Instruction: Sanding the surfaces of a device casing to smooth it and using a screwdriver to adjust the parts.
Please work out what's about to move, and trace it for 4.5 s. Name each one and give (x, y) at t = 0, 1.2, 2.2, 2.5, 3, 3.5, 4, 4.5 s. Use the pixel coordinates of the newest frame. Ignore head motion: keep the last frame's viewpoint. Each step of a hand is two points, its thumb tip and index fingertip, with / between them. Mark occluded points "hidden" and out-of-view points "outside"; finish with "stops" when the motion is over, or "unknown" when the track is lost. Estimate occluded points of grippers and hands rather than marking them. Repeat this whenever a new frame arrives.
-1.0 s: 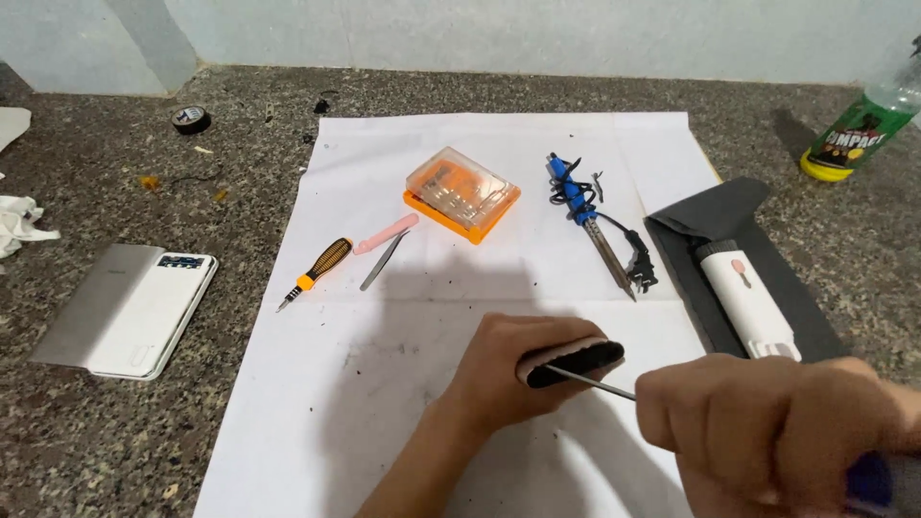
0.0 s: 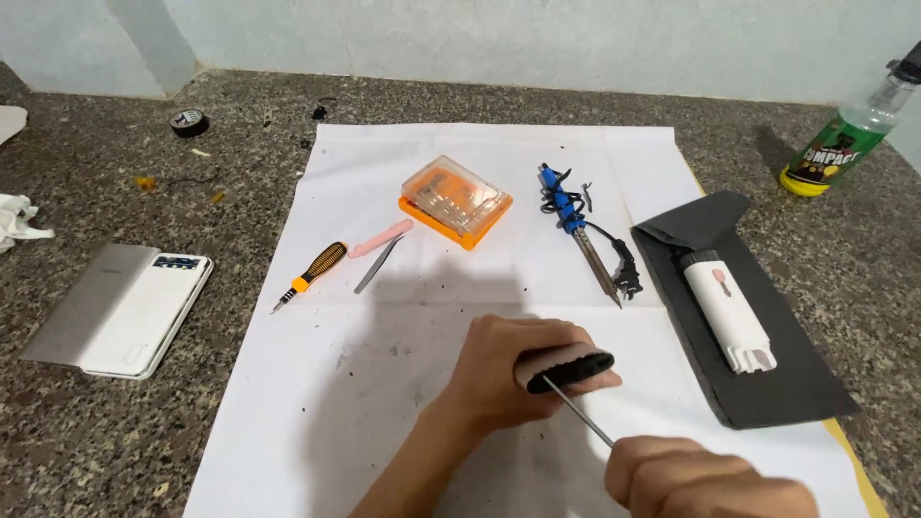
pale pink and black device casing: (564, 368) (551, 336) (555, 337) (552, 330) (570, 344) (561, 342) (558, 355) (542, 361)
long blue-handled screwdriver: (619, 449) (602, 399) (587, 383) (584, 382) (691, 359) (832, 462) (689, 337) (624, 356)
left hand: (616, 373)/(591, 361) (599, 342)/(585, 331) (600, 340)/(585, 331) (597, 334)/(582, 325) (591, 349)/(588, 344) (592, 348)/(589, 328) (591, 362)/(590, 337) (567, 368)/(582, 347)
right hand: outside (684, 497)/outside (635, 482)/(690, 508) (634, 489)/(687, 510) (859, 312)/(782, 407) (910, 441)/outside (602, 354)/(589, 317) (555, 358)/(566, 365)

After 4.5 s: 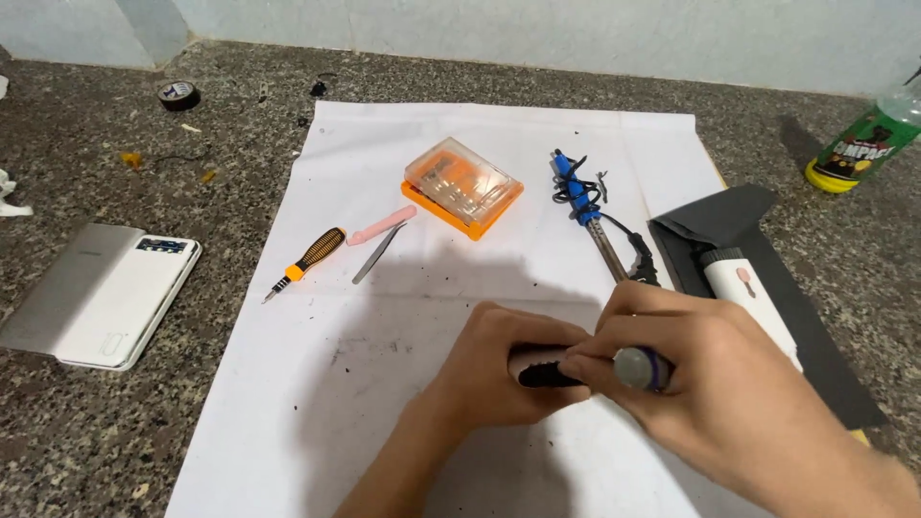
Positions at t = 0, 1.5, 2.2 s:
pale pink and black device casing: (554, 368) (556, 386) (564, 325)
long blue-handled screwdriver: (648, 367) (670, 383) (830, 434)
left hand: (582, 376)/(599, 355) (568, 395)/(593, 375) (575, 334)/(590, 296)
right hand: (570, 367)/(581, 375) (584, 415)/(555, 379) (716, 412)/(692, 385)

